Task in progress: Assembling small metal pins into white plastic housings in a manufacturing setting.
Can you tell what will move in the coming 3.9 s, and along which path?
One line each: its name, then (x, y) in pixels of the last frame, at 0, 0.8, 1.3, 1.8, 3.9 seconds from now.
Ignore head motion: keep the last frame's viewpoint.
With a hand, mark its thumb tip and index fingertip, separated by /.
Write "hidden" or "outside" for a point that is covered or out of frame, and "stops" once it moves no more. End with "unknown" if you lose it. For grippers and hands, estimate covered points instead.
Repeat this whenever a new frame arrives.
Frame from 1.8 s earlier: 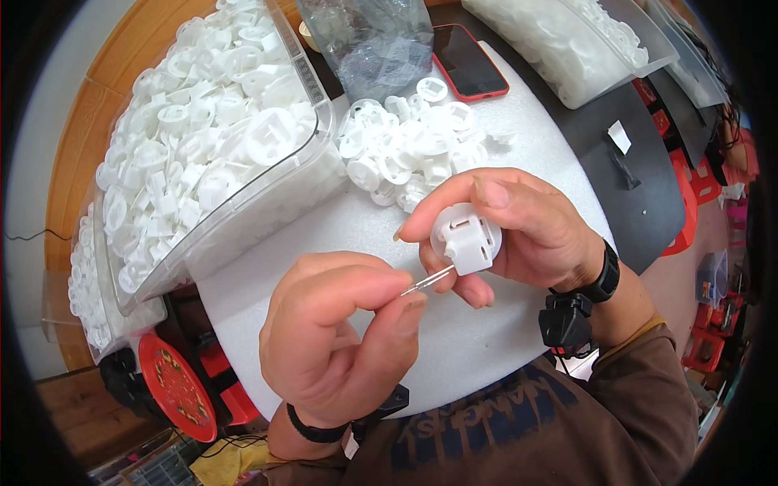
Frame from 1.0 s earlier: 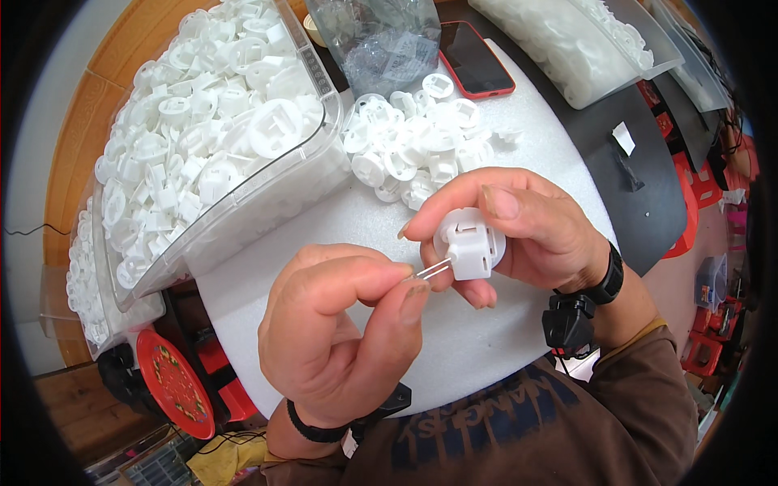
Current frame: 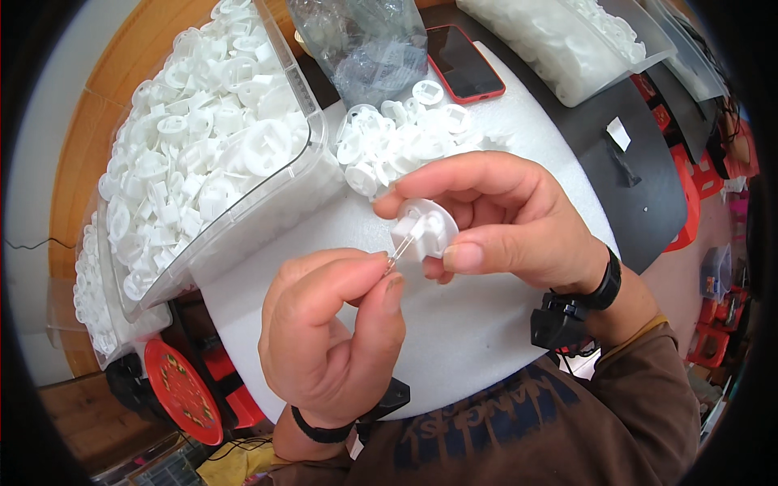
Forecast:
left hand: (391, 279)/(369, 265) (397, 287)/(384, 270) (391, 277)/(383, 263) (391, 273)/(373, 259) (420, 242)/(424, 228)
right hand: (455, 260)/(402, 182) (453, 268)/(417, 187) (449, 269)/(405, 201) (448, 279)/(411, 203) (665, 12)/outside

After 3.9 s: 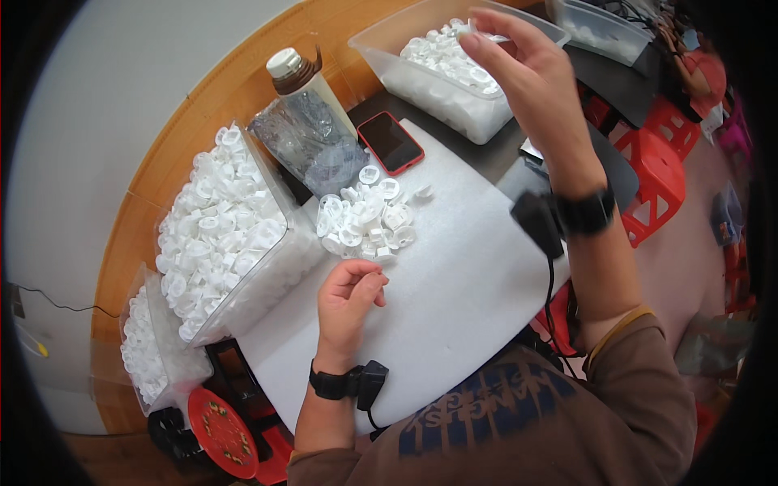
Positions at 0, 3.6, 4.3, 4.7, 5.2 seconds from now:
left hand: (372, 275)/(375, 266) outside unknown

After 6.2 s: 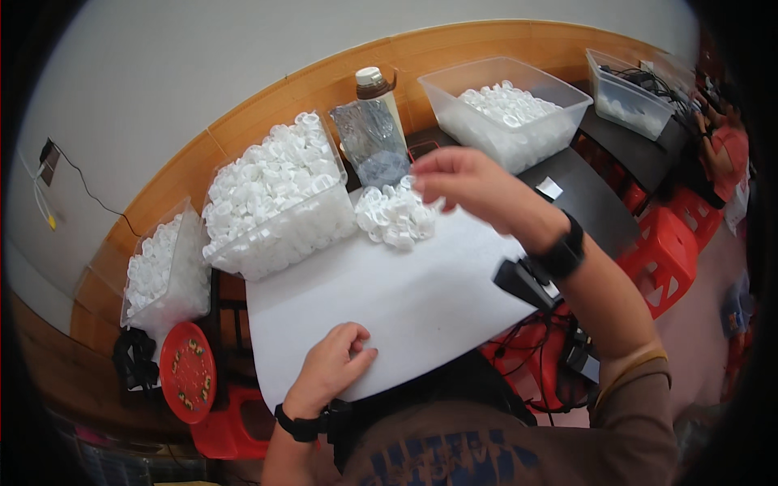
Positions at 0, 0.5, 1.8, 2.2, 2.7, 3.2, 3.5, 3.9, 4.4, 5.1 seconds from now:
grey-blue antistatic bag: (371, 143) (371, 144) (385, 290) (391, 256) (392, 259) (387, 266) (378, 268) (368, 256) (386, 252) (436, 258)
left hand: (372, 353)/(364, 340) (374, 355)/(367, 344) (362, 322)/(367, 302) (392, 297)/(400, 278) (349, 294)/(341, 290) (333, 291)/(338, 286) (313, 276)/(332, 268) (296, 270)/(338, 264) (301, 270)/(340, 264) (305, 273)/(339, 266)
right hand: (421, 185)/(415, 178) (387, 134)/(392, 131) (462, 269)/(459, 243) (492, 270)/(443, 260) (461, 250)/(450, 245) (429, 258)/(436, 245) (417, 271)/(429, 242) (408, 257)/(425, 220) (428, 246)/(452, 205) (491, 243)/(508, 213)

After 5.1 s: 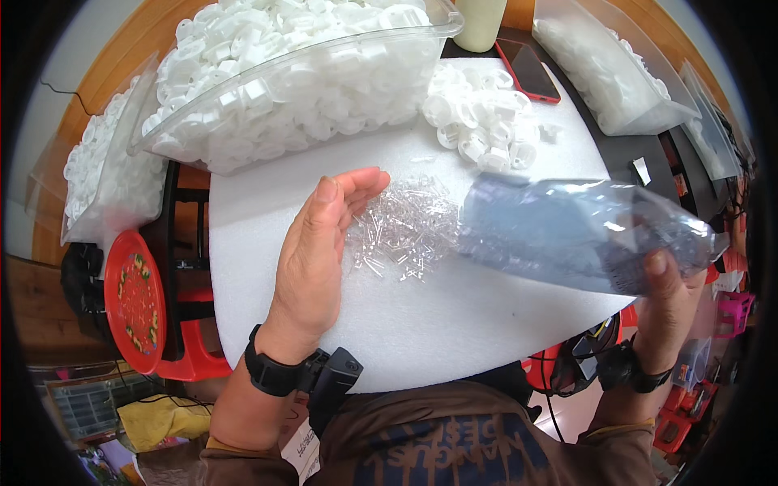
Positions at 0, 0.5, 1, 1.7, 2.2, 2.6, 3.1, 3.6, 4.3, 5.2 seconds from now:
grey-blue antistatic bag: (583, 233) (614, 223) (622, 220) (651, 150) outside outside outside (449, 9) stops
pile of clear LEDs with metal pins: (407, 226) (421, 227) (427, 222) (427, 222) (427, 222) (427, 222) (439, 212) (441, 213) (429, 219) (443, 218)
left hand: (319, 181)/(376, 174) (323, 181)/(376, 175) (326, 183)/(372, 175) (332, 191)/(372, 182) (343, 199)/(371, 189) (369, 212)/(390, 200) (417, 282)/(429, 244) (414, 277)/(424, 249) (381, 300)/(391, 265) (369, 208)/(375, 185)
right hand: (660, 251)/(657, 204) (687, 258)/(683, 211) (698, 258)/(691, 215) (648, 199)/(607, 171) (588, 4)/(554, 1) outside (443, 24)/(439, 35) (484, 26)/(481, 34) (503, 303)/(490, 234) (523, 170)/(518, 159)

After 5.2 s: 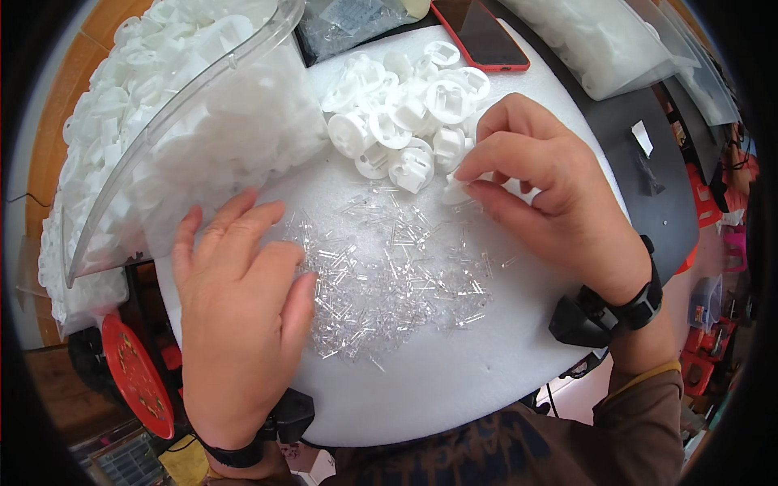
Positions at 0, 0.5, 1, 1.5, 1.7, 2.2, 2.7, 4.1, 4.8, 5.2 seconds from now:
pile of clear LEDs with metal pins: (387, 277) (408, 286) (379, 258) stops
white round plastic housing: (462, 185) (490, 163) (518, 142) (525, 144) (519, 139) (511, 148) (501, 164) (507, 223) (495, 243) (470, 275)
clear LED with two metal pins: hidden hidden hidden hidden hidden hidden hidden hidden (388, 339) (394, 362)
left hand: (294, 286)/(291, 259) (373, 280)/(374, 215) (303, 274)/(300, 265) (338, 312)/(331, 297) (376, 344)/(386, 325) (405, 362)/(425, 356) (415, 344)/(413, 347) (410, 339)/(432, 342) (368, 353)/(352, 322) (374, 371)/(330, 323)
right hand: (488, 188)/(476, 179) (517, 140)/(497, 131) (546, 124)/(517, 110) (555, 99)/(536, 120) (547, 101)/(523, 115) (550, 105)/(512, 83) (537, 129)/(501, 120) (548, 251)/(484, 151) (539, 239)/(462, 174) (519, 253)/(428, 206)

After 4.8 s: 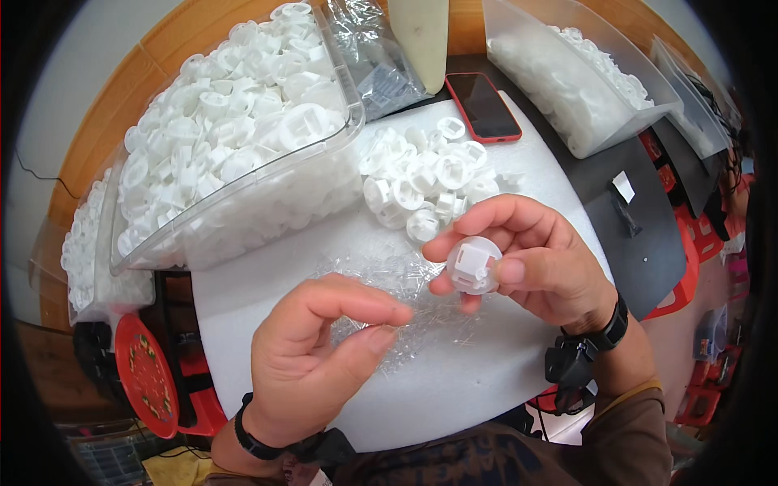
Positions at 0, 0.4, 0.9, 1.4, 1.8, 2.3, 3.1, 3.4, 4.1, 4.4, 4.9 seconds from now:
white round plastic housing: (474, 265) (457, 285) (428, 296) (405, 295) (413, 305) (411, 309) (412, 288) (410, 292) (410, 291) (403, 303) (412, 297)
clear LED with two metal pins: (402, 324) (406, 335) (383, 344) (363, 333) (393, 328) (396, 330) (397, 315) (399, 316) (395, 314) (397, 321) (392, 313)
left hand: (388, 335)/(380, 310) (393, 343)/(368, 307) (373, 355)/(352, 323) (361, 353)/(336, 322) (380, 346)/(360, 324) (382, 346)/(362, 327) (385, 328)/(367, 318) (385, 328)/(367, 319) (386, 325)/(371, 316) (394, 328)/(379, 319) (378, 323)/(373, 311)
right hand: (502, 262)/(455, 222) (488, 270)/(433, 242) (455, 265)/(396, 253) (437, 263)/(372, 254) (445, 281)/(378, 261) (441, 293)/(381, 264) (429, 322)/(402, 257) (430, 322)/(398, 258) (429, 319)/(398, 256) (424, 336)/(390, 274) (423, 335)/(401, 260)

